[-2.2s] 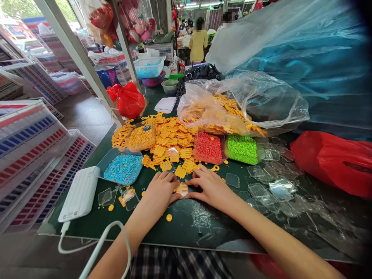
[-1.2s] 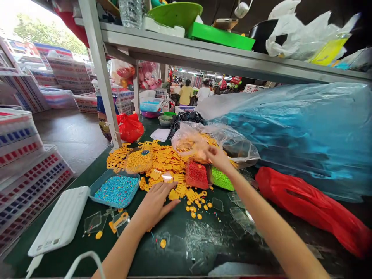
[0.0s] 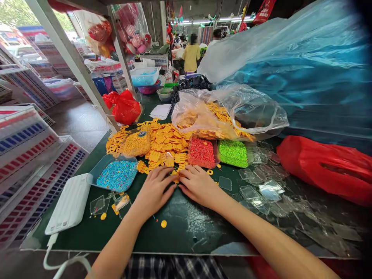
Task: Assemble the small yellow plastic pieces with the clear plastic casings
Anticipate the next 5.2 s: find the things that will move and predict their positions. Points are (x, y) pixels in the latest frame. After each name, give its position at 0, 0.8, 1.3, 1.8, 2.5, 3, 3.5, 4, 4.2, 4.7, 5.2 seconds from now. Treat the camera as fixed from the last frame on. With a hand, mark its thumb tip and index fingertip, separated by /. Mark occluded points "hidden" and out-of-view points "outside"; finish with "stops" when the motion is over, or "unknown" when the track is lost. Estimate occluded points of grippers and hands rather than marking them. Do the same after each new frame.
yellow slotted piece with ring handle: hidden (174, 181) (174, 181) (174, 181) (169, 175) (171, 183) (177, 192) (181, 202) (184, 207) stops
left hand: (173, 183)/(177, 175) (171, 180)/(174, 178) (178, 186)/(178, 174) (178, 186)/(179, 174) (169, 179)/(175, 169) (175, 184)/(181, 182) (183, 194)/(187, 188) (190, 207)/(192, 204) (193, 221)/(192, 202) (177, 189)/(179, 185) (182, 193)/(170, 207)
right hand: (179, 185)/(181, 182) (177, 185)/(178, 183) (181, 180)/(180, 175) (180, 184)/(175, 173) (195, 172)/(198, 174) (209, 175)/(208, 173) (205, 175)/(206, 176) (204, 173)/(207, 174) (194, 174)/(199, 176) (178, 188)/(181, 189) (188, 216)/(192, 203)

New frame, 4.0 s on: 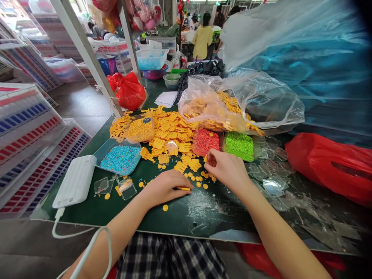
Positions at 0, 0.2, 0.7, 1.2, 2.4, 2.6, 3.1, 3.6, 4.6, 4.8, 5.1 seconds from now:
yellow slotted plastic piece: hidden (182, 166) (180, 171) hidden (151, 189) stops
left hand: (192, 194)/(194, 191) (195, 207)/(195, 189) (181, 175)/(182, 172) (185, 180)/(172, 192) unknown
right hand: (208, 163)/(210, 164) (198, 163)/(203, 165) (181, 175)/(185, 176) (189, 203)/(193, 191) (188, 198)/(191, 190) stops

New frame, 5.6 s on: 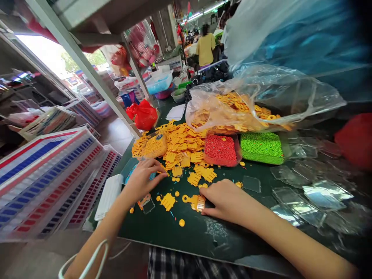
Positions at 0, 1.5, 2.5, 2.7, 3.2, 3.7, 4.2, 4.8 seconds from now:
left hand: (165, 174)/(165, 175) (193, 189)/(192, 189) (192, 187)/(196, 186) (193, 188)/(197, 189) (158, 151)/(159, 156) (157, 150)/(156, 151) (157, 146)/(155, 149) (191, 189)/(191, 189)
right hand: (203, 211)/(206, 202) (200, 204)/(206, 199) (199, 205)/(204, 199) (199, 205)/(204, 199) (201, 205)/(203, 198) (203, 205)/(202, 198) (201, 204)/(203, 200) (199, 205)/(201, 199)

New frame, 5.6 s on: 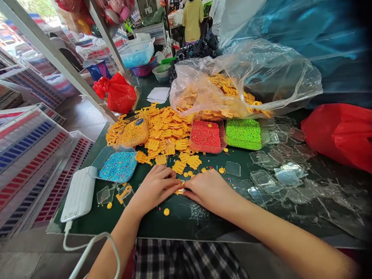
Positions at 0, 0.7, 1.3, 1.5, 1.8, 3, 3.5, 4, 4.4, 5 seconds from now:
left hand: (182, 186)/(181, 186) (183, 186)/(187, 183) (177, 175)/(180, 173) (137, 139)/(138, 141) (149, 123)/(142, 119) (224, 130)/(218, 132) (179, 187)/(179, 188) (181, 190)/(186, 188) (181, 187)/(181, 187) (183, 188)/(181, 191)
right hand: (184, 192)/(189, 192) (188, 188)/(192, 190) (189, 187)/(193, 191) (186, 189)/(193, 191) (187, 183)/(193, 186) (190, 177)/(195, 176) (186, 191)/(192, 191) (184, 192)/(189, 191) (186, 190)/(192, 191) (188, 187)/(194, 190)

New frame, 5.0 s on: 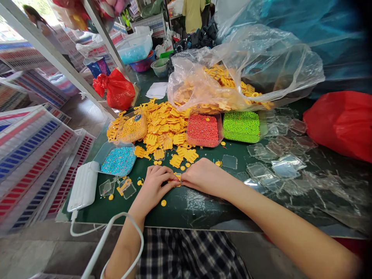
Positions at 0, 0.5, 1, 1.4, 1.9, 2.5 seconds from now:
left hand: (179, 180)/(177, 184) (199, 134)/(195, 138) (238, 122)/(234, 122) (239, 131)/(236, 128) (244, 131)/(241, 128) (249, 124)/(244, 123)
right hand: (184, 180)/(190, 183) (179, 178)/(184, 178) (184, 174)/(184, 178) (184, 169)/(186, 176) (178, 173)/(176, 172) (176, 180)/(181, 177)

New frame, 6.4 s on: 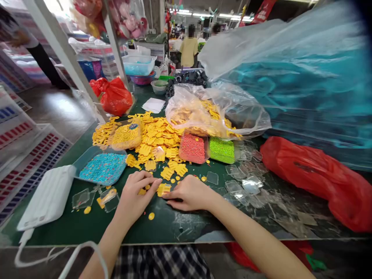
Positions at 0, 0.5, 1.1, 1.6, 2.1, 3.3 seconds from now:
yellow slotted piece with ring handle: (164, 189) (155, 190) (142, 191) (165, 191) stops
clear plastic casing: hidden hidden (238, 169) (160, 179) (166, 190) (165, 190)
left hand: (160, 180)/(159, 185) (237, 145)/(233, 141) (234, 171)/(239, 170) (166, 187)/(168, 173) (165, 197)/(169, 185) (163, 194)/(166, 183)
right hand: (169, 202)/(162, 197) (154, 250)/(159, 230) (156, 255)/(147, 229) (169, 204)/(175, 206) (169, 199)/(174, 186) (169, 197)/(173, 191)

